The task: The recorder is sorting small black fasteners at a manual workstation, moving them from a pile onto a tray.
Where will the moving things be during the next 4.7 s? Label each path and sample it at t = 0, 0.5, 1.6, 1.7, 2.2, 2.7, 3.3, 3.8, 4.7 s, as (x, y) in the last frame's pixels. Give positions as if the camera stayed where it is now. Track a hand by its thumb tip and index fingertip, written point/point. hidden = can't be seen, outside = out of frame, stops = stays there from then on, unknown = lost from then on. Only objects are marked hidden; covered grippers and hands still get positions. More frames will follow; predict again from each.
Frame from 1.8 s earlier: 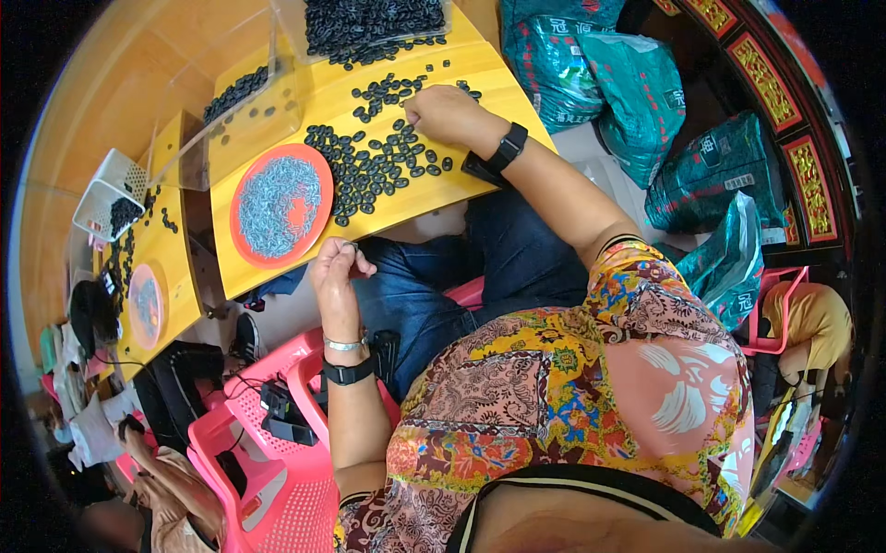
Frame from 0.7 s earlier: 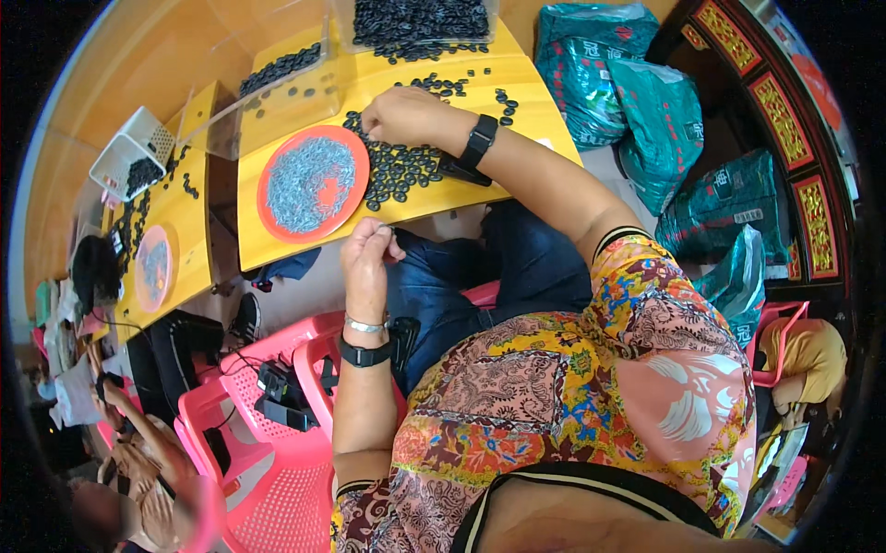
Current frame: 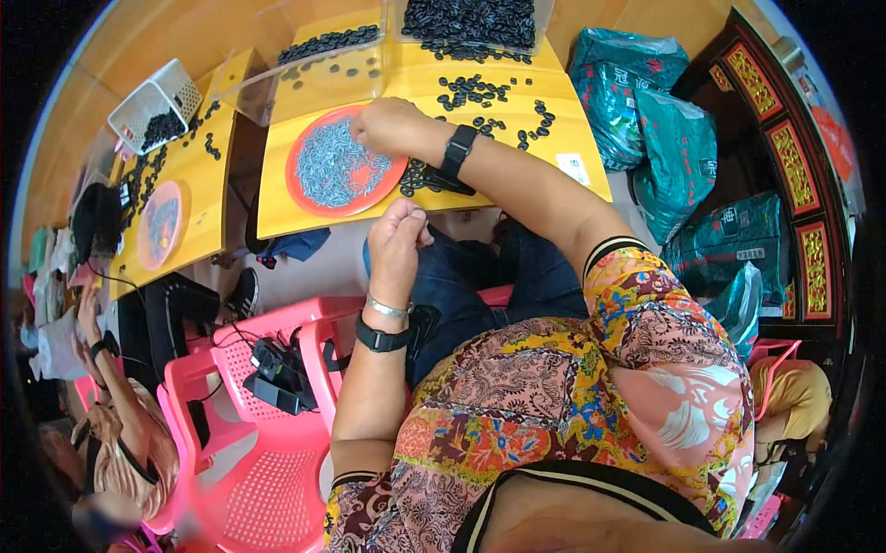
small black plastic insert: hidden (405, 206) (411, 206) (413, 207) (414, 207) (415, 208) (415, 213) (422, 211) (424, 213)
tiny metal spring: hidden (391, 156) (415, 191) (416, 196) (418, 203) (417, 205) (422, 205) (426, 205) hidden
right hand: (366, 140)/(365, 142) (394, 153)/(392, 160) (423, 188)/(423, 193) (423, 193)/(424, 198) (424, 198)/(426, 200) (424, 202)/(426, 200) (427, 205)/(430, 204) (437, 206)/(435, 215) (433, 209)/(436, 209)

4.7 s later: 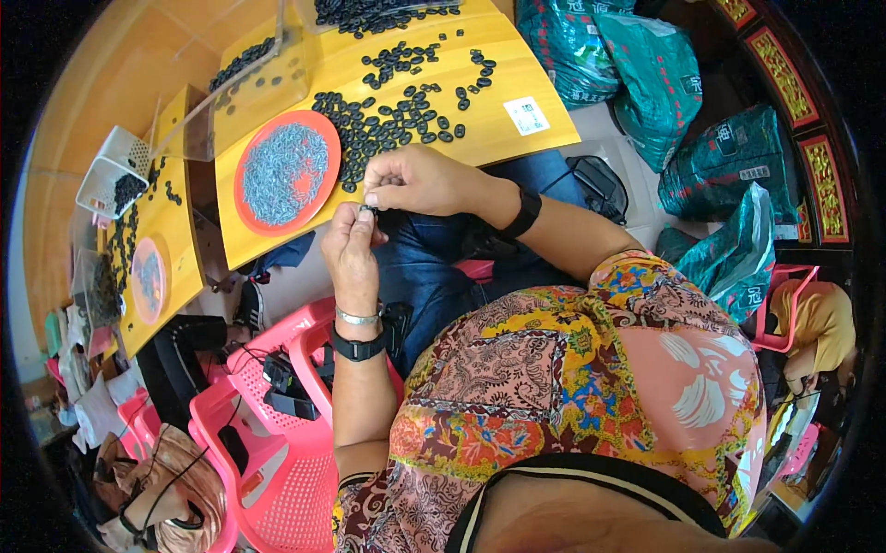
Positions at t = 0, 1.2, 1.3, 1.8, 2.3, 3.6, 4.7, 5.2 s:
black oval fastener shell: hidden hidden hidden (381, 157) (375, 194) (379, 192) (370, 202) (370, 200)
right hand: (374, 203)/(380, 201) (396, 113)/(394, 103) (392, 116)/(389, 105) (386, 168)/(370, 157) (384, 199)/(369, 190) (387, 184)/(374, 185) (385, 217)/(368, 203) (383, 213)/(364, 201)

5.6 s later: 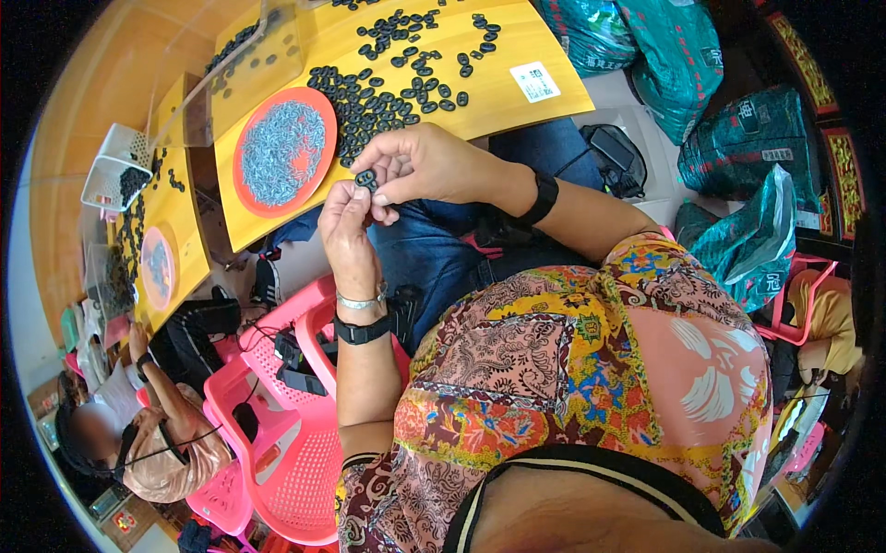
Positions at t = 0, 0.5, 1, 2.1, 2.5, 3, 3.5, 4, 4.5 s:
black oval fastener shell: (365, 180) (366, 179) (363, 188) (367, 192) (224, 44) hidden hidden hidden hidden
right hand: (380, 197)/(358, 181) (378, 199)/(355, 179) (379, 209)/(351, 187) (372, 205)/(355, 192) (226, 63)/(220, 56) (286, 35)/(290, 34) (398, 31)/(398, 29) (392, 34)/(380, 35) (396, 62)/(393, 55)

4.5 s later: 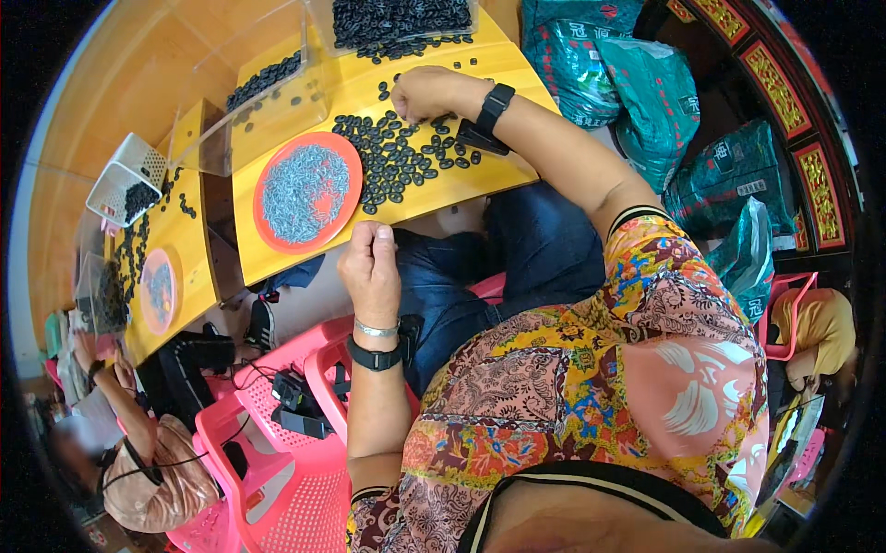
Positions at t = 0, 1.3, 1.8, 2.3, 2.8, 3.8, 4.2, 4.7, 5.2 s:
right hand: (413, 119)/(410, 111) (393, 219)/(388, 220) (398, 231)/(391, 225) (405, 224)/(396, 221) (403, 221)/(392, 219) (404, 229)/(406, 228) (406, 226)/(408, 223) (429, 142)/(425, 140) (423, 139)/(420, 135)

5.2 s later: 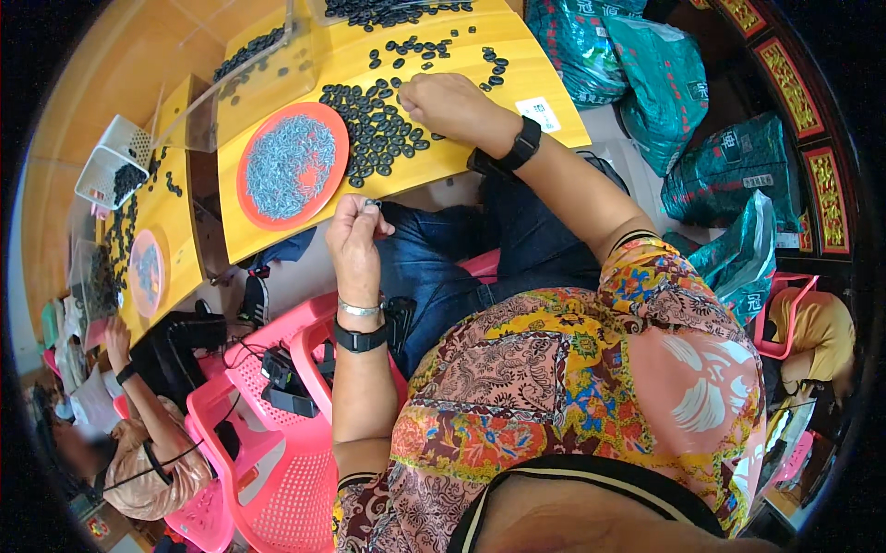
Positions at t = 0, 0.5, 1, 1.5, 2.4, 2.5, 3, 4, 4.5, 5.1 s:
black oval fastener shell: hidden (376, 161) (377, 193) (376, 194) (383, 194) (385, 194) (390, 195) (379, 196) (379, 194) (381, 188)
right hand: (416, 108)/(413, 105) (381, 160)/(370, 157) (386, 189)/(381, 187) (385, 194)/(376, 188) (394, 197)/(379, 192) (395, 183)/(382, 184) (395, 191)/(383, 190) (391, 208)/(376, 195) (393, 196)/(374, 190) (391, 191)/(376, 187)

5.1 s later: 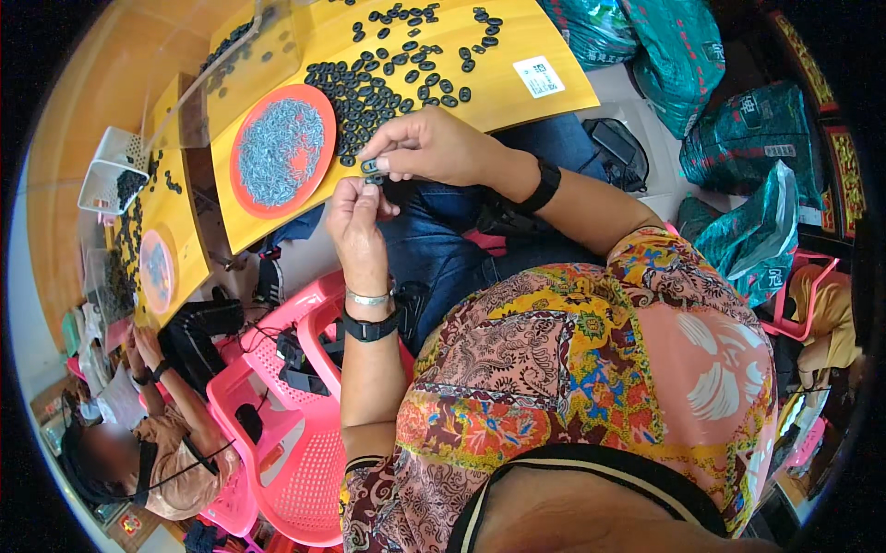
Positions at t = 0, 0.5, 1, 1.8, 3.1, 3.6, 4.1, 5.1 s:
black oval fastener shell: (370, 166) (369, 174) (368, 176) (364, 188) (383, 176) hidden hidden hidden
left hand: (368, 184)/(377, 191) (368, 185)/(377, 194) (362, 186)/(374, 192) (366, 199)/(351, 188) (382, 183)/(384, 187) (374, 179)/(378, 183) stops
right hand: (380, 169)/(365, 166) (383, 174)/(367, 171) (380, 190)/(363, 178) (384, 202)/(356, 186) (397, 151)/(390, 141) (362, 100)/(355, 87) (304, 148)/(311, 143) (288, 128)/(293, 129)

